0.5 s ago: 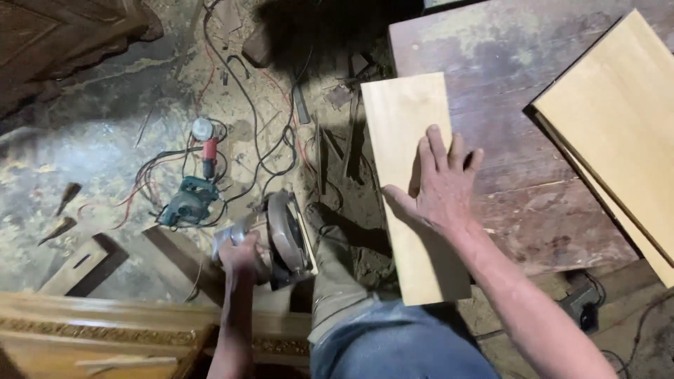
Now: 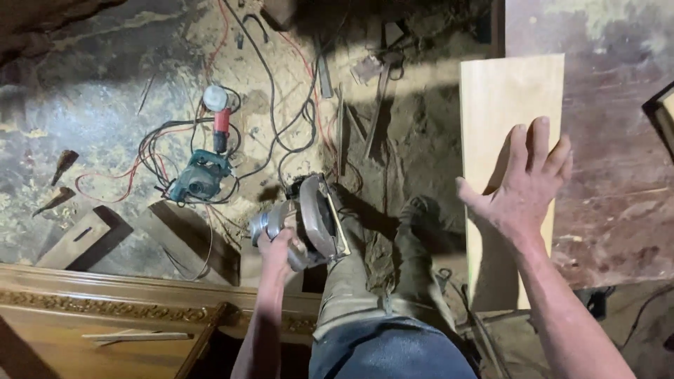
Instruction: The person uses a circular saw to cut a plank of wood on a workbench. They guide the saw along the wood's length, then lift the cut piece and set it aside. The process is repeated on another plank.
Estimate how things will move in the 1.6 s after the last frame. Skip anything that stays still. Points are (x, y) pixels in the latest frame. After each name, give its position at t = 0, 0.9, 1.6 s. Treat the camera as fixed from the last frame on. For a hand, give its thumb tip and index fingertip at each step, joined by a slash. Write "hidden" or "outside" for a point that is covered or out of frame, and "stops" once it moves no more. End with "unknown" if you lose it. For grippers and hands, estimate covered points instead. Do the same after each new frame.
silver circular saw: (300, 223) (335, 198) (334, 105)
left hand: (294, 230)/(288, 223) (333, 190)/(320, 194) (346, 108)/(335, 114)
right hand: (457, 181)/(522, 122) (463, 184)/(517, 124) (422, 105)/(452, 92)

